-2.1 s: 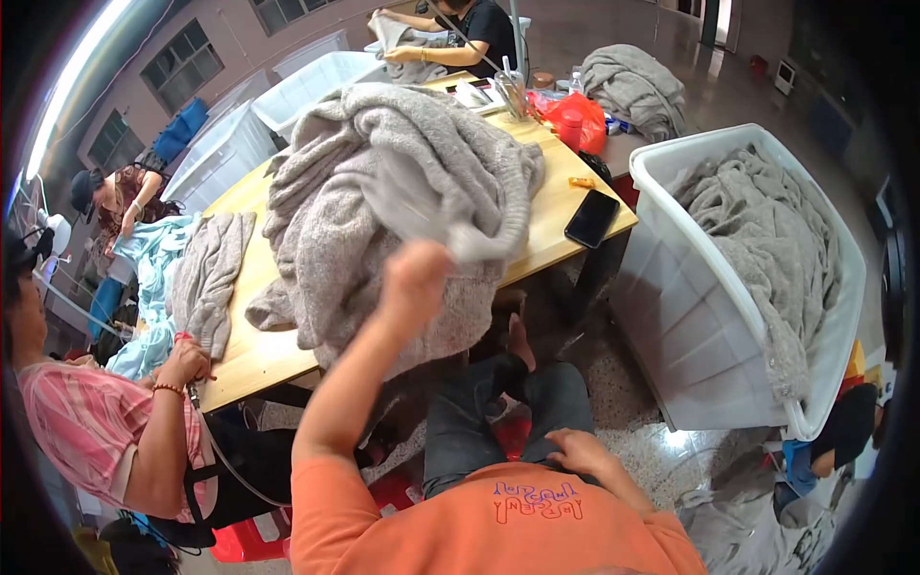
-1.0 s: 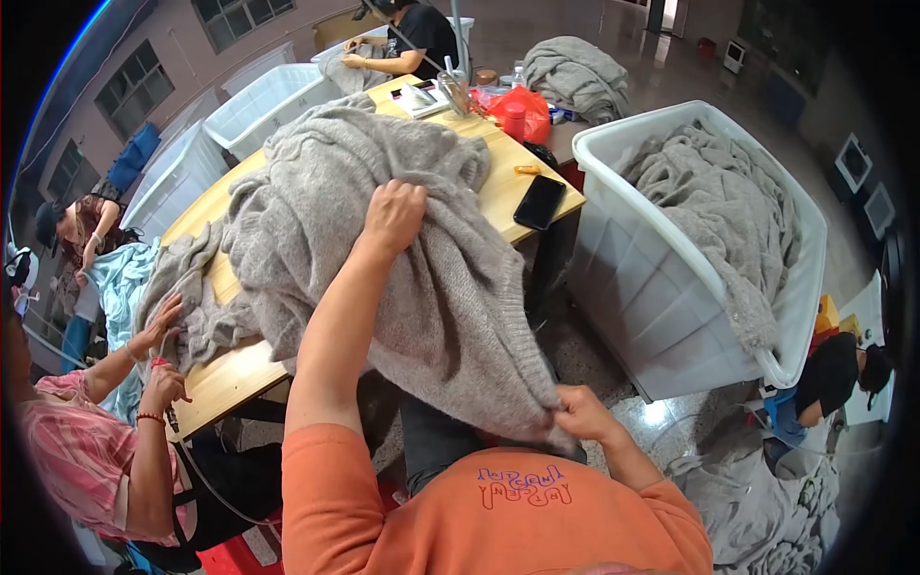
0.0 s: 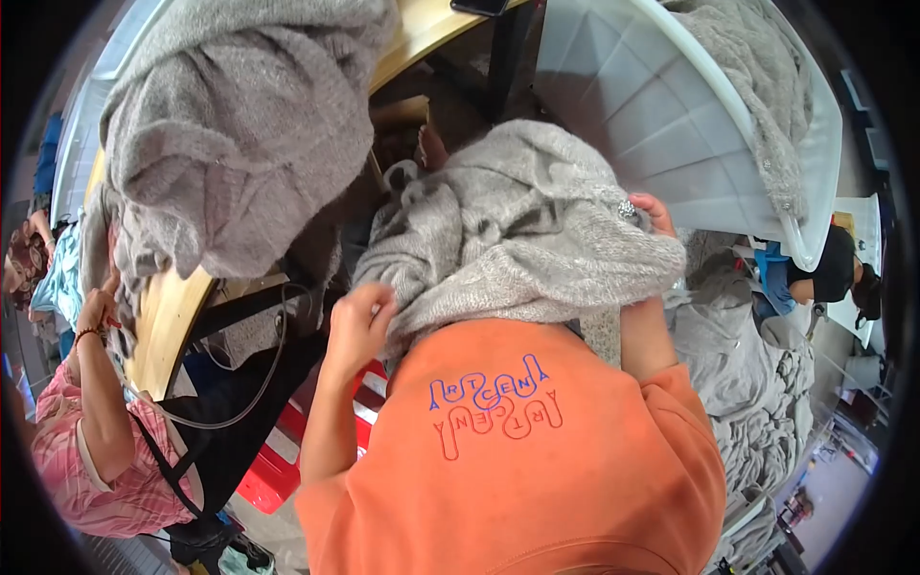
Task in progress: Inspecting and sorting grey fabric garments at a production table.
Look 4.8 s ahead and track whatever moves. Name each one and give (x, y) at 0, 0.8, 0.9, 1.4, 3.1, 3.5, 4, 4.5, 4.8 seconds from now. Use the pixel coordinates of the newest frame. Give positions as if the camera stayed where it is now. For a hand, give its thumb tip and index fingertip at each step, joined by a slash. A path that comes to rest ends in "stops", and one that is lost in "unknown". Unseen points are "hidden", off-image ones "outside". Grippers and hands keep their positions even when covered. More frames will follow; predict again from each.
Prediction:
grey knit cardigan: (510, 237) (511, 231) (514, 222) (452, 226) (429, 236) (423, 232) (418, 231) (390, 244) (394, 242)
left hand: (394, 310)/(388, 297) (517, 247)/(508, 204) (516, 256)/(505, 225) (335, 267)/(343, 264) (515, 238)/(513, 230) (473, 258)/(477, 245) (464, 246)/(466, 242) (475, 237)/(481, 241) (465, 238)/(472, 241)
right hand: (637, 214)/(634, 192) (570, 261)/(572, 213) (578, 258)/(569, 219) (565, 238)/(574, 201) (535, 256)/(527, 228) (509, 260)/(490, 249) (505, 251)/(489, 237) (493, 263)/(481, 256) (489, 260)/(473, 252)

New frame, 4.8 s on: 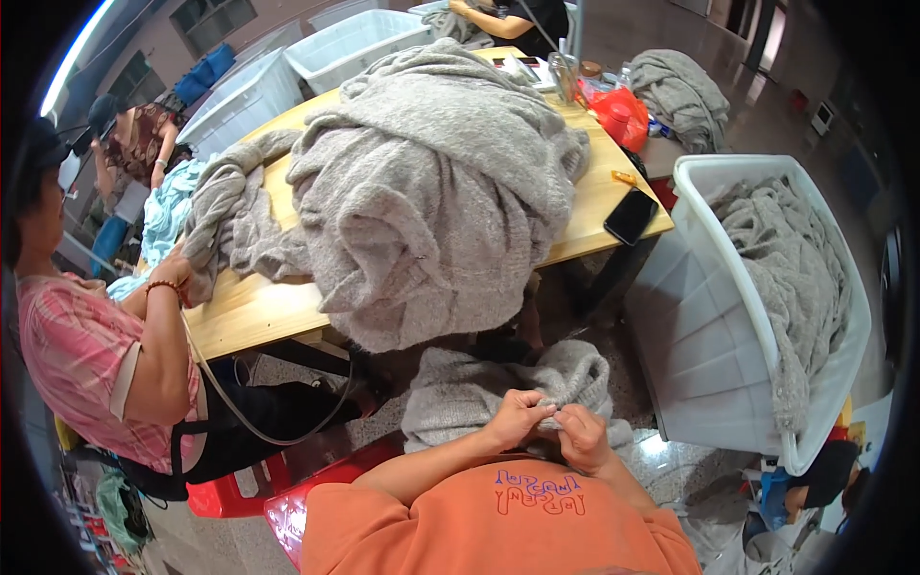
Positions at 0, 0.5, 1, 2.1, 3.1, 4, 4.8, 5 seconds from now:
grey knit cardigan: (503, 388) (481, 397) (507, 389) (530, 389) (537, 397) (550, 400) (542, 388) (541, 386)
left hand: (554, 407)/(558, 411) (547, 410)/(548, 407) (539, 412)/(545, 405) (547, 413)/(546, 414) (531, 406)/(532, 409) (515, 399)/(514, 399) (553, 417)/(556, 415) (545, 417)/(548, 413)
right hand: (565, 428)/(560, 418) (564, 414)/(559, 407) (561, 417)/(557, 412) (550, 419)/(554, 400) (574, 408)/(577, 388) (638, 415)/(639, 408) (562, 422)/(563, 416) (560, 417)/(557, 411)

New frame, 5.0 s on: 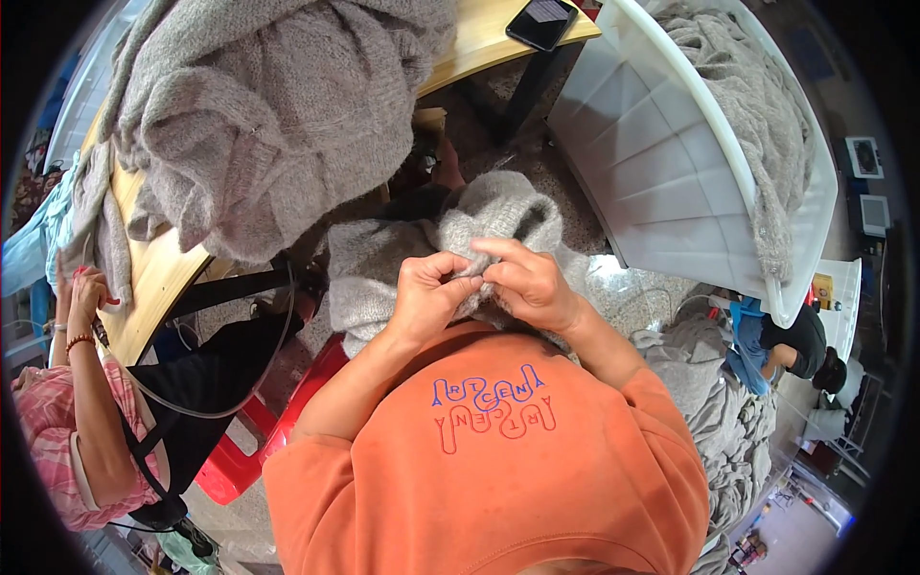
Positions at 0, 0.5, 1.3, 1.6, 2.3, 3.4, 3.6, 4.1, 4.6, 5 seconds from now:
left hand: (480, 280)/(482, 274) (470, 281)/(469, 275) (461, 269)/(458, 265) (476, 268)/(471, 269) (468, 277)/(469, 279) (475, 277)/(473, 284) (463, 276)/(462, 286) (462, 263)/(459, 269) (477, 274)/(482, 283) (475, 279)/(475, 289)
right hand: (499, 276)/(493, 271) (489, 287)/(483, 273) (529, 248)/(530, 236) (480, 286)/(479, 266) (481, 283)/(483, 290) (482, 293)/(487, 297) (507, 273)/(504, 264) (548, 286)/(529, 272) (498, 296)/(493, 288) (498, 299)/(493, 292)

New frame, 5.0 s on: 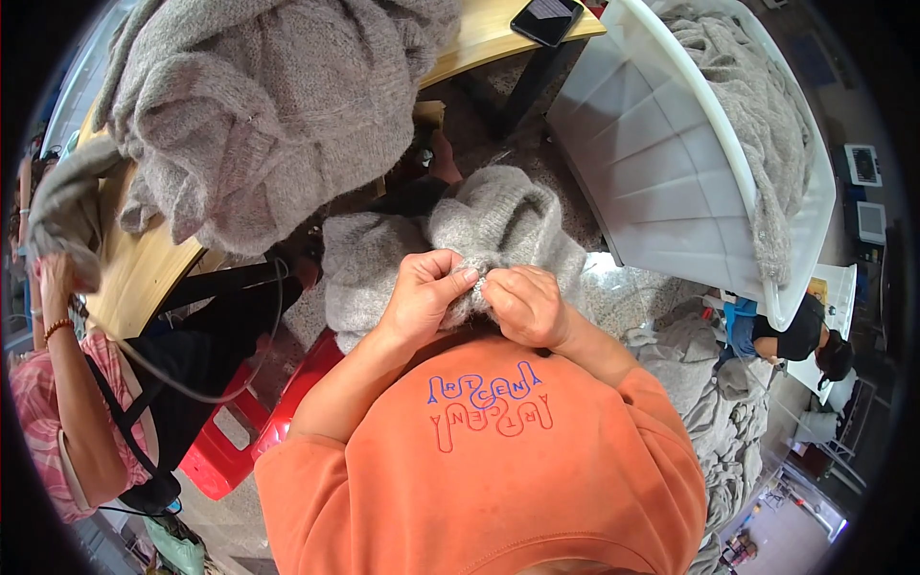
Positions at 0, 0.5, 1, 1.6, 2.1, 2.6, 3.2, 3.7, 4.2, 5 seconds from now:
left hand: (472, 273)/(472, 284) (468, 276)/(469, 286) (463, 283)/(464, 279) (454, 275)/(456, 272) (452, 272)/(450, 272) (455, 261)/(451, 263) (451, 264)/(449, 261) (440, 260)/(435, 266) (444, 260)/(444, 268) (445, 282)/(442, 286)
right hand: (495, 294)/(490, 287) (496, 306)/(493, 295) (481, 287)/(479, 278) (480, 279)/(470, 265) (475, 281)/(478, 279) (476, 268)/(476, 265) (513, 254)/(509, 225) (461, 277)/(466, 285) (458, 279)/(454, 280) (491, 250)/(488, 259)

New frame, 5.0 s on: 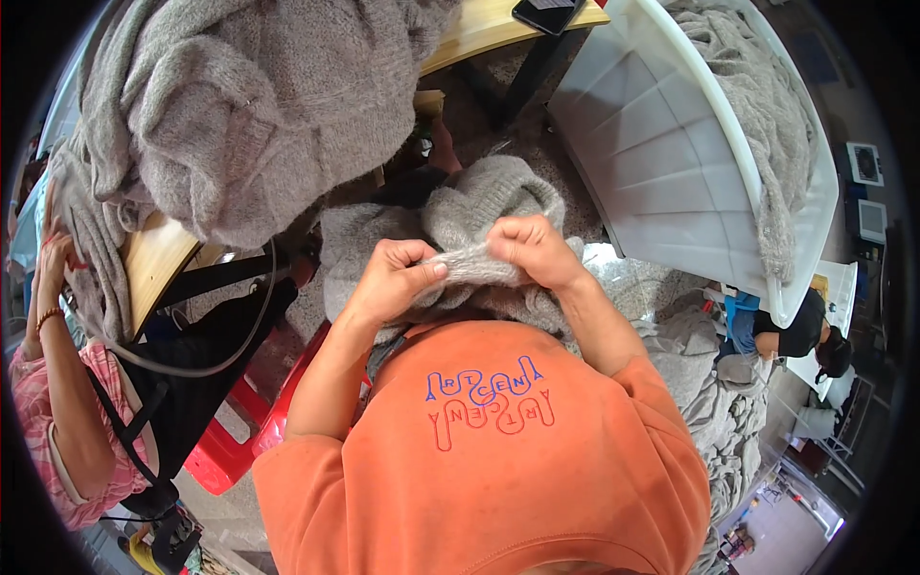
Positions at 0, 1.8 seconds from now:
right hand: (495, 241)/(492, 249) (480, 280)/(477, 265)

